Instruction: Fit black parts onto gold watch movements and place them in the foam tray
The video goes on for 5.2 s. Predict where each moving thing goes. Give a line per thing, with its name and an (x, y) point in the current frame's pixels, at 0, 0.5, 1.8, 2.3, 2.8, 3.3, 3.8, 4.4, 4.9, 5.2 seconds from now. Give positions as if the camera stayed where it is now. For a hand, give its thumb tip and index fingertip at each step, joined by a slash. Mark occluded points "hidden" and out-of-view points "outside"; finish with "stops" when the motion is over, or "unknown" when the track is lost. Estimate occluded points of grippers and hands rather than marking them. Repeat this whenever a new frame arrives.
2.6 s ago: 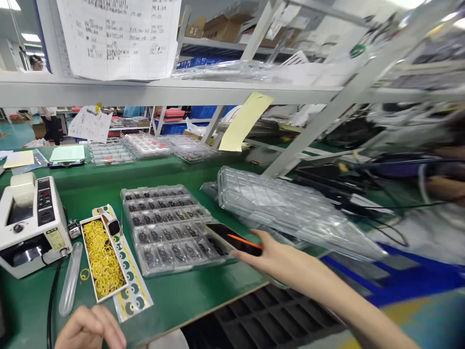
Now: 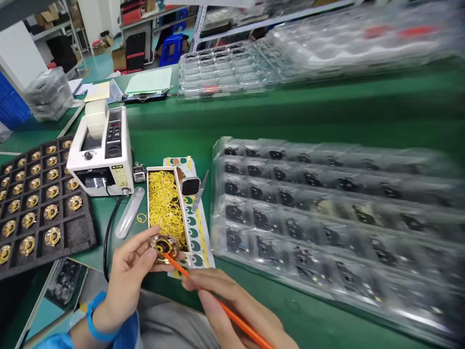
orange plastic stick: (218, 303) (201, 310) outside (207, 290) (173, 248) (435, 173) (314, 259) outside (249, 279) (244, 280)
gold watch case with movement: (163, 248) (172, 249) (175, 263) (172, 259) (133, 234) (140, 240) (189, 250) (200, 275) (194, 270) (195, 269)
small black watch part: hidden hidden hidden hidden hidden hidden (257, 247) (203, 301) (194, 271) (193, 269)
left hand: (158, 247)/(159, 226) (165, 247)/(166, 228) (183, 261)/(183, 258) (170, 268)/(182, 241) (134, 235)/(129, 221) (136, 238)/(135, 224) (200, 269)/(203, 268) (208, 282)/(201, 306) (186, 277)/(193, 246) (186, 280)/(198, 251)
right hand: (202, 289)/(187, 286) (206, 310)/(180, 302) (212, 296)/(193, 287) (181, 261)/(178, 273) (198, 243)/(179, 240) (406, 177)/(415, 181) (271, 244)/(261, 211) (235, 317)/(207, 307) (201, 270)/(202, 284) (200, 267)/(202, 283)

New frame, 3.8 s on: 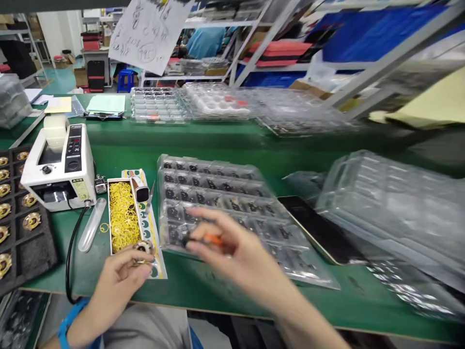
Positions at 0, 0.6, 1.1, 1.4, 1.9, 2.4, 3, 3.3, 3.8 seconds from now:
orange plastic stick: (213, 239) (195, 326) (182, 264) (180, 265) (173, 264) (165, 258) (178, 323) (171, 297) (171, 295)
gold watch case with movement: (143, 251) (152, 270) (148, 267) (148, 267) (144, 263) (141, 261) (133, 270) (139, 275) (139, 276)
small black watch part: (186, 238) (154, 292) (148, 268) (147, 267) (143, 264) (139, 259) hidden hidden hidden
left hand: (151, 265)/(155, 264) (156, 274)/(154, 297) (142, 275)/(146, 247) (142, 278)/(149, 250) (146, 270)/(144, 255) (148, 257)/(138, 254) (143, 266)/(128, 268) (145, 273)/(145, 256) (141, 276)/(149, 258)
right hand: (193, 234)/(186, 211) (175, 297)/(157, 296) (152, 266)/(154, 278) (151, 264)/(154, 277) (150, 259)/(150, 275) (148, 256)/(151, 259) (156, 291)/(141, 291) (149, 271)/(143, 268) (150, 278)/(140, 272)

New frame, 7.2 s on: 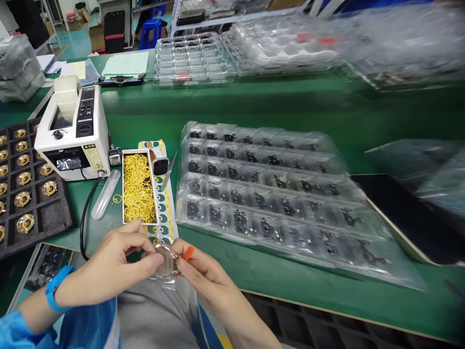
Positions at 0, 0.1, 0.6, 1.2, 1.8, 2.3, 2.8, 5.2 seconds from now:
gold watch case with movement: (164, 261) (164, 259) (164, 255) (162, 251) (164, 254) (166, 255) (166, 253) (250, 111)
gold watch case with movement: (49, 188) (49, 188) (49, 188) (49, 188) (49, 188) (49, 188) (49, 188) (140, 221)
left hand: (159, 255)/(153, 273) (158, 253)/(150, 271) (142, 233)/(136, 241) (143, 236)/(147, 246) (155, 238)/(162, 245) (155, 241)/(162, 245) (158, 242)/(163, 243) (136, 220)/(142, 203)

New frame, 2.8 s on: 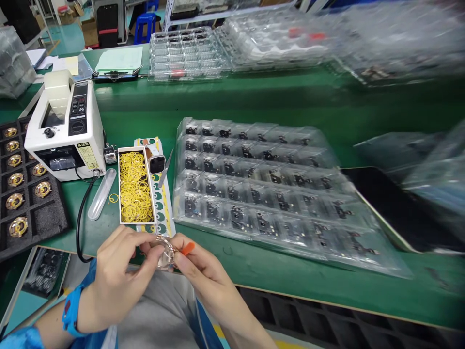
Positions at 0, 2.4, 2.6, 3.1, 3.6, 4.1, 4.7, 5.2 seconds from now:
orange plastic stick: (187, 249) hidden (197, 266) (168, 264) (170, 263) (213, 263) (170, 257) (163, 254)
gold watch case with movement: (163, 252) (249, 102) stops
gold watch case with movement: (43, 189) (136, 221) (141, 223) (142, 222) (146, 223) (140, 234) (144, 236) (141, 231)
left hand: (156, 243)/(160, 244) (133, 220)/(138, 203) (135, 230)/(142, 209) (138, 228)/(142, 207) (142, 228)/(142, 210) (153, 233)/(142, 226) (147, 242)/(151, 224) (137, 237)/(146, 221)

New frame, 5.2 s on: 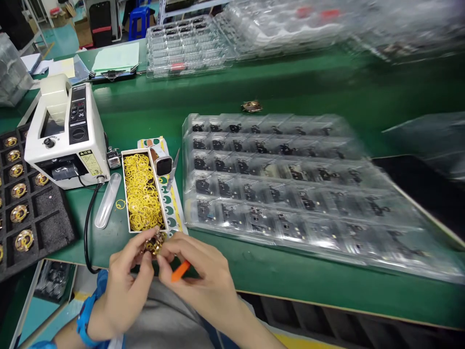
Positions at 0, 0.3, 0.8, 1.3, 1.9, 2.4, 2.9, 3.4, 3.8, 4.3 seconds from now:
orange plastic stick: (181, 270) (194, 247) (308, 132) (256, 119) (207, 243) (200, 244) (184, 237) (217, 305) (197, 272) (191, 269)
gold watch case with movement: (153, 243) (126, 230) hidden hidden (159, 241) (161, 245) (159, 242) (146, 246) (155, 250) (152, 252)
left hand: (149, 249)/(157, 231) (125, 233)/(124, 218) unknown
right hand: (164, 255)/(167, 269) (163, 227)/(168, 243) (296, 140)/(270, 143) (232, 125)/(230, 126) (168, 241)/(168, 254) (167, 239)/(167, 251) (165, 236)/(167, 238) (176, 259)/(166, 260) (165, 247)/(158, 247) (163, 249)/(157, 249)

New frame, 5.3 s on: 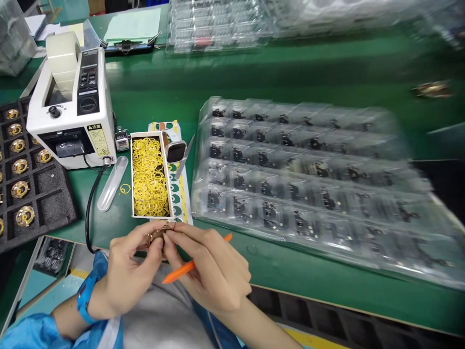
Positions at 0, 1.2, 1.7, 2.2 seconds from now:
orange plastic stick: (196, 262) (220, 257) (232, 259) (244, 260)
gold watch case with movement: (158, 236) (146, 232) (168, 238) (195, 246)
left hand: (162, 239)/(171, 226) (147, 231)/(160, 225) (65, 152)/(80, 165) (121, 160)/(119, 180)
right hand: (169, 236)/(161, 234) (168, 231)/(173, 260) unknown

